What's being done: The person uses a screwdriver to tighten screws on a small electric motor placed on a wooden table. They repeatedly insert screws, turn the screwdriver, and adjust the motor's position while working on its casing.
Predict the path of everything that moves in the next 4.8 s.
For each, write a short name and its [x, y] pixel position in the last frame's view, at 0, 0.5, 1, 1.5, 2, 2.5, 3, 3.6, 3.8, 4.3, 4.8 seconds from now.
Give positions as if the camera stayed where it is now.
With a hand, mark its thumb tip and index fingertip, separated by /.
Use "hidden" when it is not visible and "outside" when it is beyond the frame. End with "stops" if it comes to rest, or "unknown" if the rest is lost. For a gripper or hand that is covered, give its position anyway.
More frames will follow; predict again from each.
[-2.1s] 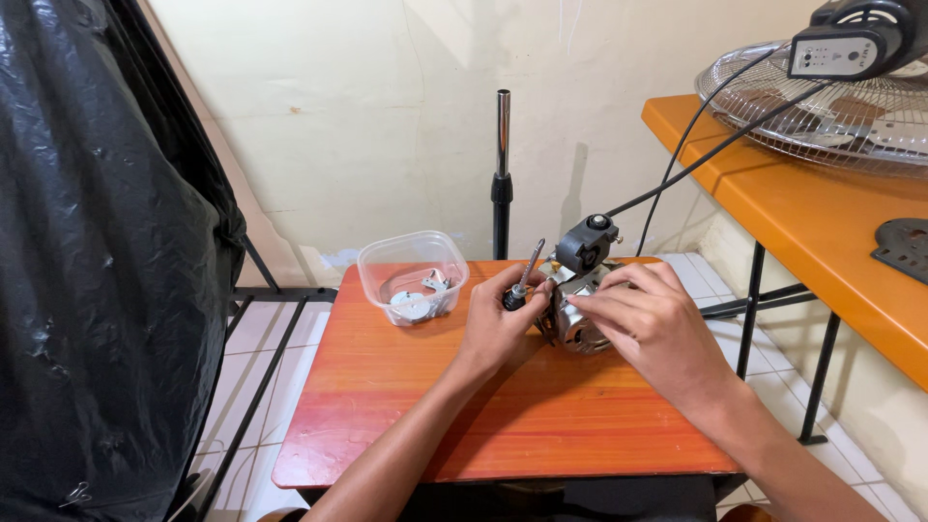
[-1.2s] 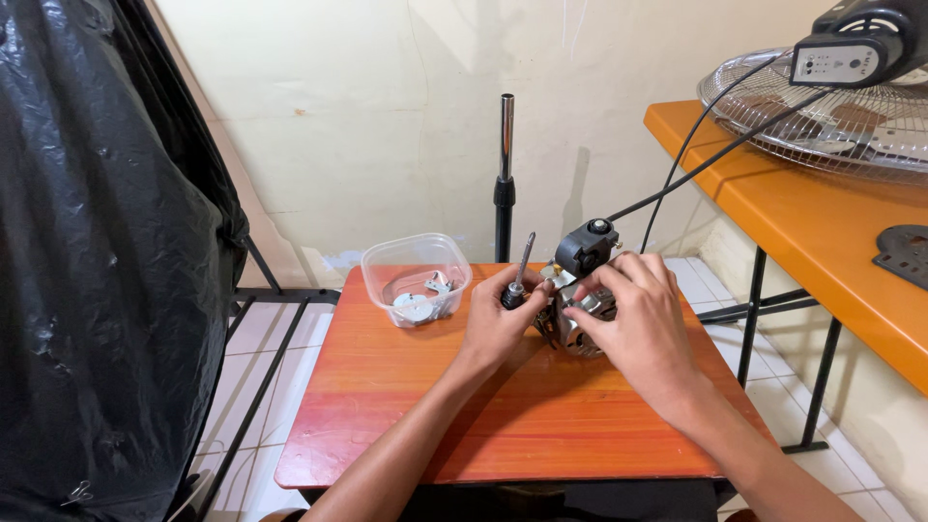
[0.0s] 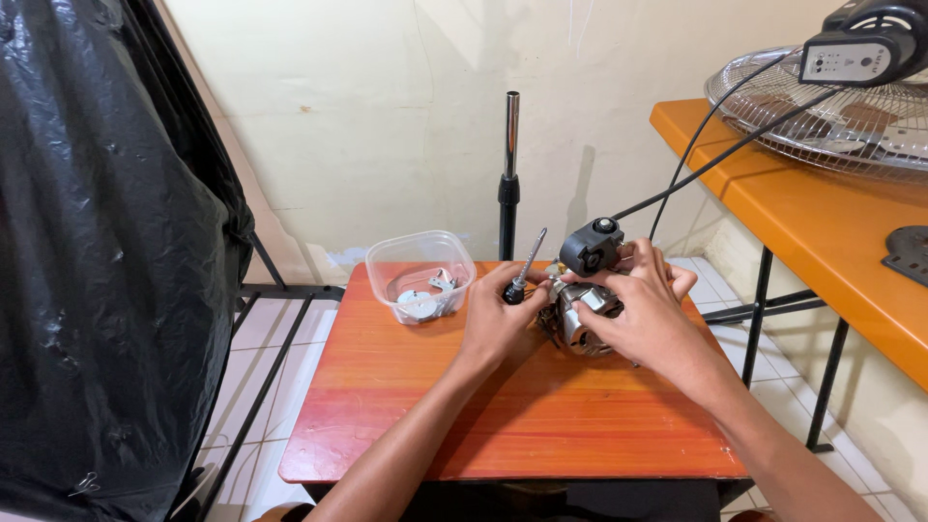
red and black screwdriver: [516, 289] [529, 296] [517, 294] [520, 290] [523, 290] [524, 291] [527, 294] [531, 293] [530, 301] [530, 295] [541, 301]
left hand: [545, 287]/[541, 279] [553, 294]/[545, 288] [554, 289]/[547, 298] [560, 290]/[553, 292] [552, 285]/[556, 290] [555, 288]/[559, 292] [556, 295]/[568, 278] [554, 294]/[557, 290] [540, 275]/[559, 292] [557, 301]/[561, 296] [571, 310]/[574, 300]
right hand: [575, 314]/[567, 280] [574, 311]/[560, 283] [572, 310]/[566, 277] [574, 314]/[570, 282] [574, 311]/[565, 282] [577, 312]/[567, 281] [579, 310]/[575, 278] [576, 313]/[574, 279] [577, 311]/[577, 276] [586, 311]/[567, 266] [603, 314]/[580, 275]

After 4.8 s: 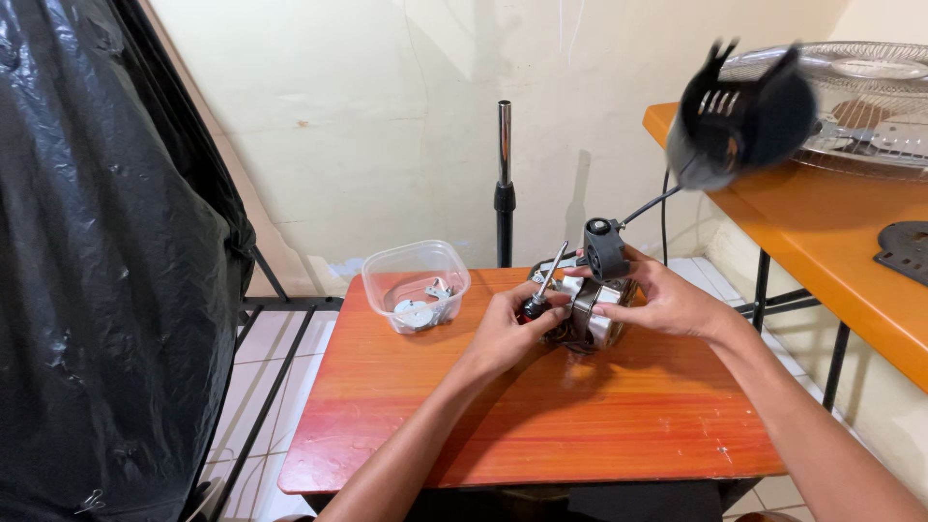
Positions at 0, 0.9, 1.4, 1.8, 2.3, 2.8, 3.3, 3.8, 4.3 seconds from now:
red and black screwdriver: [535, 303] [535, 304] [535, 303] [534, 301] [528, 305] [553, 304] [593, 307] [625, 308] [661, 336]
left hand: [565, 311]/[569, 302] [562, 312]/[569, 300] [564, 307]/[570, 296] [556, 298]/[568, 294] [536, 278]/[558, 289] [550, 280]/[574, 283] [542, 254]/[589, 276] [551, 264]/[563, 239] [560, 295]/[569, 278]
right hand: [597, 314]/[573, 276] [594, 313]/[578, 282] [594, 313]/[573, 291] [594, 311]/[577, 284] [606, 312]/[602, 296] [604, 336]/[608, 304] [616, 336]/[617, 320] [655, 334]/[645, 323] [700, 366]/[703, 344]

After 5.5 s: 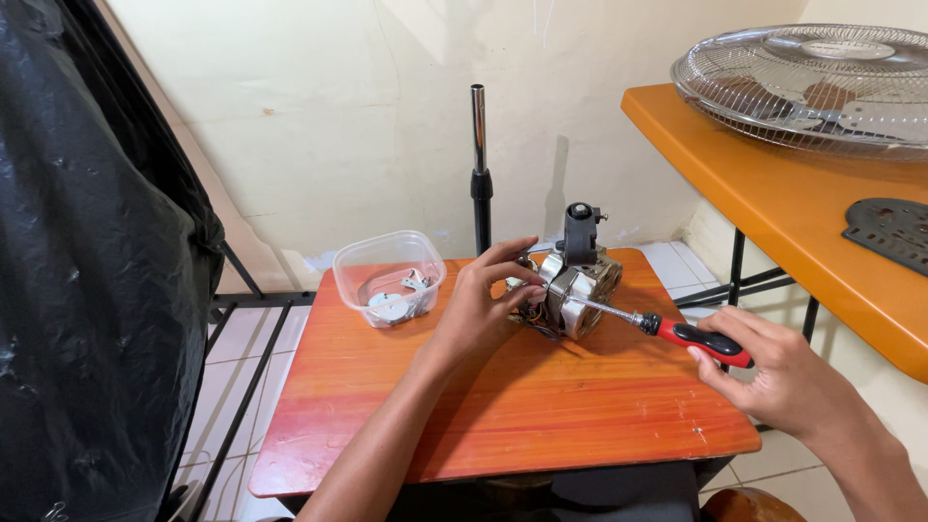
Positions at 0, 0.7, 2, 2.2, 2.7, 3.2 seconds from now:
metal fan motor with black bracket: [571, 287] [569, 285] [565, 276] [557, 267] [567, 270] [565, 273]
red and black screwdriver: [657, 325] [655, 325] [642, 315] [638, 287] [652, 292] [652, 294]
left hand: [541, 292]/[542, 279] [541, 288]/[537, 281] [545, 285]/[534, 286] [540, 274]/[528, 275] [554, 265]/[533, 275] [550, 265]/[542, 271]
right hand: [694, 357]/[700, 326] [686, 359]/[692, 325] [607, 330]/[591, 275] [619, 306]/[596, 267] [635, 311]/[596, 264] [643, 314]/[637, 282]

